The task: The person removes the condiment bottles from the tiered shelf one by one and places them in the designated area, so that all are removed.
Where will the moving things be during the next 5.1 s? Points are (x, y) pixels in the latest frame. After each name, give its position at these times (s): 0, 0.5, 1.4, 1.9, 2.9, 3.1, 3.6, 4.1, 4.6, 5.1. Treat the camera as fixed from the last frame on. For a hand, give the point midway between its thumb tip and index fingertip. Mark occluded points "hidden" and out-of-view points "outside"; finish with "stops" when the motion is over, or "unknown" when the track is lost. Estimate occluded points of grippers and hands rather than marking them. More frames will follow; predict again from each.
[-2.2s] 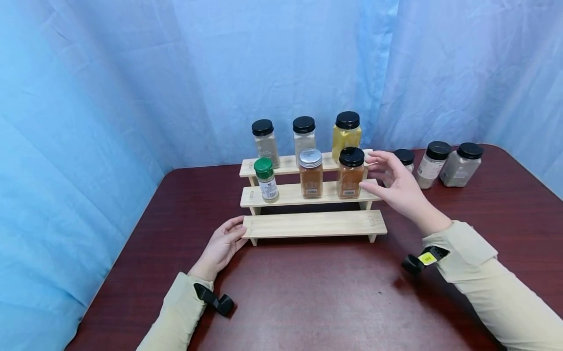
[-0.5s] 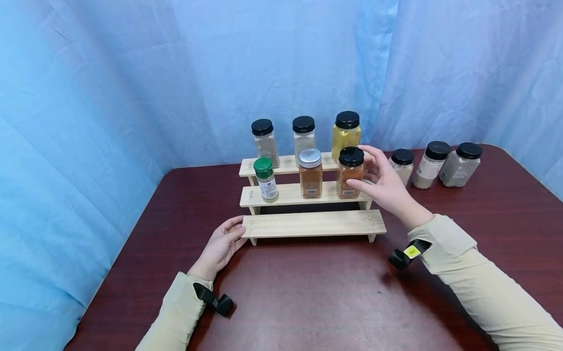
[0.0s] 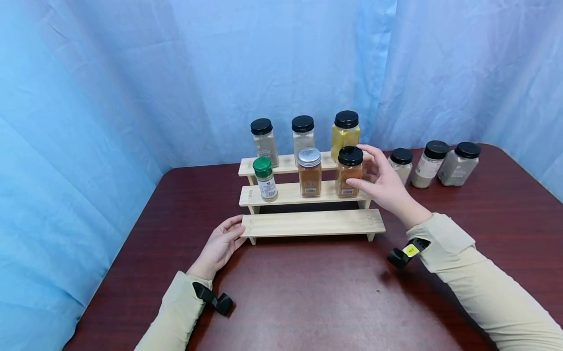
black-lidded jar of orange spice: (349, 172) (349, 173) (370, 176) (386, 185) (413, 194) (415, 193) (411, 194) stops
right hand: (356, 162) (356, 163) (379, 167) (395, 176) (421, 184) (421, 184) (418, 185) stops

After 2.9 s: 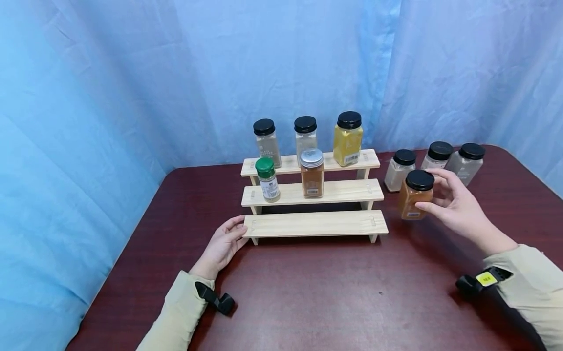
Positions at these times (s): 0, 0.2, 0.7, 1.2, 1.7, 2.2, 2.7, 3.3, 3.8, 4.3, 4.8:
right hand: (424, 186) (424, 185) (421, 186) (420, 185) (420, 185) (419, 184) (422, 182) (442, 176) (438, 184) (411, 195) (387, 195)

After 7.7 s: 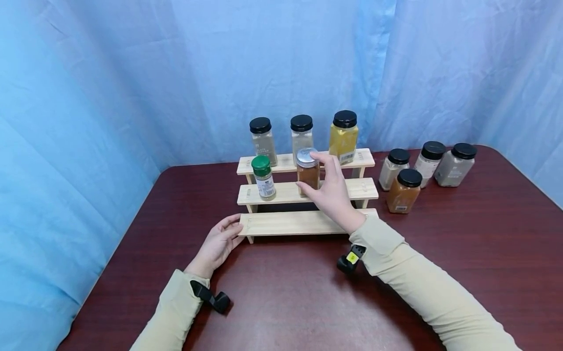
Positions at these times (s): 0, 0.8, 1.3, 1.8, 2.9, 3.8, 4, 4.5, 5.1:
silver-lidded jar of brown spice: (308, 173) (313, 180) (324, 187) (332, 195) (385, 212) (436, 211) (442, 208) (443, 196) (438, 190)
right hand: (309, 169) (316, 179) (330, 187) (338, 198) (390, 211) (443, 208) (448, 205) (451, 192) (448, 186)

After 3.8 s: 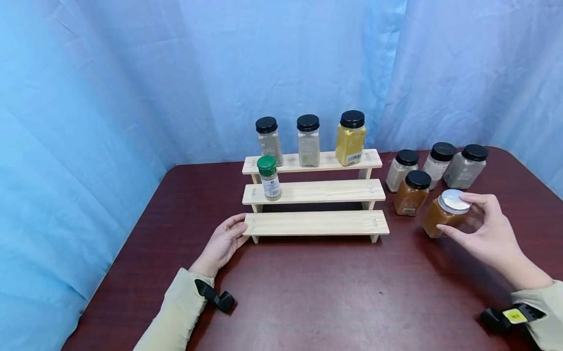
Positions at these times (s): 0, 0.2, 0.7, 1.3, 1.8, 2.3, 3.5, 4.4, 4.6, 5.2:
silver-lidded jar of brown spice: (445, 214) (451, 211) (452, 199) (448, 192) stops
right hand: (452, 211) (458, 208) (461, 194) (458, 188) (456, 187) (455, 185) (449, 182) (352, 190) (334, 192) (292, 179)

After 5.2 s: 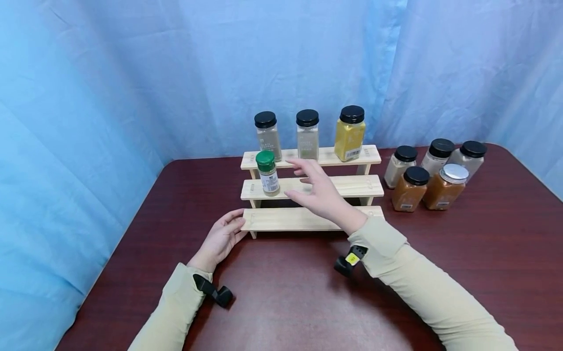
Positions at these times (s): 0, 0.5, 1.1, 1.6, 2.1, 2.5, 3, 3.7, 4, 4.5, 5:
green-capped spice shaker: (268, 173) (268, 173) (268, 173) (269, 173) (271, 173) (274, 174) (276, 178) (298, 196) (318, 199) (356, 201) (388, 205)
right hand: (291, 175) (275, 173) (270, 171) (271, 170) (275, 169) (279, 171) (284, 172) (306, 188) (326, 193) (366, 196) (399, 197)

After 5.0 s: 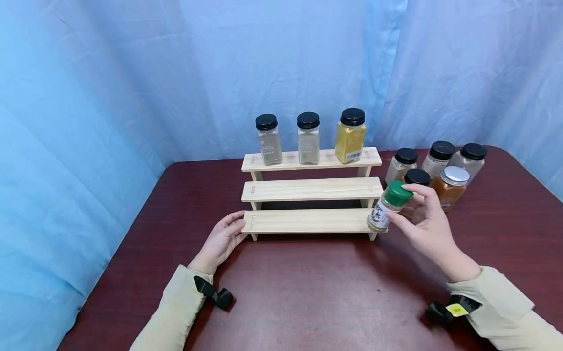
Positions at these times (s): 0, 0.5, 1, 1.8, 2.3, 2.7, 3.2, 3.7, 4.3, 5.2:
green-capped spice shaker: (389, 207) (454, 205) (497, 193) (485, 191) stops
right hand: (400, 199) (467, 197) (511, 184) (496, 180) (492, 180) (493, 180) (501, 180) (514, 178) (503, 177) (402, 180)

